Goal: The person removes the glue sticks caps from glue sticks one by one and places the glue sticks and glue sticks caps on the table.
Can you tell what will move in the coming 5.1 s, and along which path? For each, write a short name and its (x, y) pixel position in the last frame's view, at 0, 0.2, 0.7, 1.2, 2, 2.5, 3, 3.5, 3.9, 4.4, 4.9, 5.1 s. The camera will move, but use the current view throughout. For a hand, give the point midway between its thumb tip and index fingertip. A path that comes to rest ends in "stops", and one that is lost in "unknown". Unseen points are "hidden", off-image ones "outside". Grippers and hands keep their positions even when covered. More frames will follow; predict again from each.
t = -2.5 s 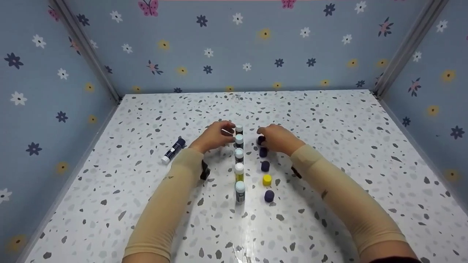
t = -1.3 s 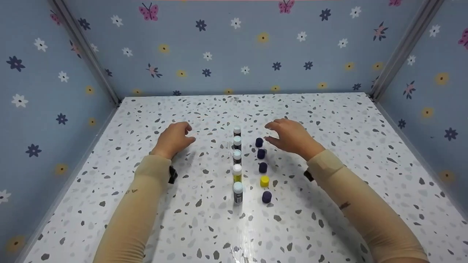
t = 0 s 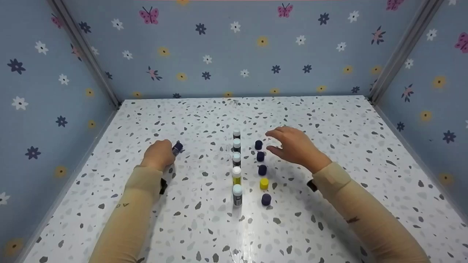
navy and white glue stick: (174, 151) (175, 150) (189, 130) (217, 116) (247, 122) (250, 123) (250, 124) hidden hidden hidden (224, 122) (223, 122)
navy glue stick cap: (178, 146) (179, 145) (195, 124) (226, 111) (256, 121) (260, 122) (258, 124) (256, 127) (255, 127) (254, 129) (272, 123) (273, 122)
left hand: (164, 153) (166, 151) (179, 133) (206, 118) (233, 120) (238, 119) (240, 120) (239, 125) (237, 128) (235, 131) (214, 125) (214, 125)
right hand: (261, 139) (264, 135) (268, 124) (264, 115) (252, 118) (252, 122) (250, 124) (247, 127) (246, 127) (247, 129) (263, 124) (263, 122)

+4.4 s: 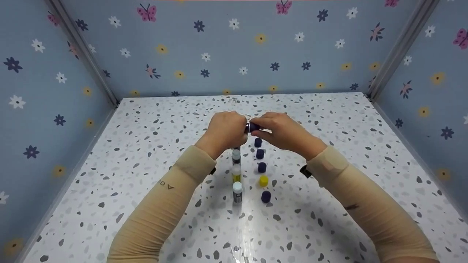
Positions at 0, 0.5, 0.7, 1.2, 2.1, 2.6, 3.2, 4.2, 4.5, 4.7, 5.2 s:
navy and white glue stick: hidden (223, 119) (223, 119) (220, 113) (215, 109) (216, 111) (213, 114) (215, 111) (220, 110) (224, 114) (228, 119)
navy glue stick cap: (254, 126) (271, 121) (272, 119) (267, 114) (260, 115) (260, 122) (258, 132) stops
left hand: (235, 129) (213, 122) (213, 123) (220, 116) (214, 110) (214, 112) (211, 115) (215, 107) (219, 107) (222, 109) (227, 116)
right hand: (246, 127) (262, 121) (262, 119) (261, 111) (254, 114) (253, 120) (253, 129) (254, 131) (251, 129) stops

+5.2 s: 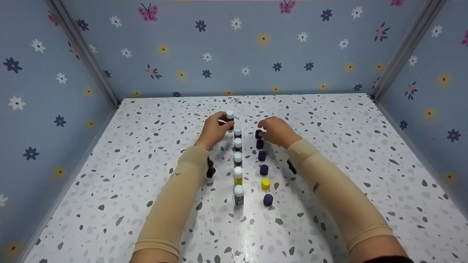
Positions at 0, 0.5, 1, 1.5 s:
right hand: (254, 127) (258, 128) (263, 129) (267, 127)

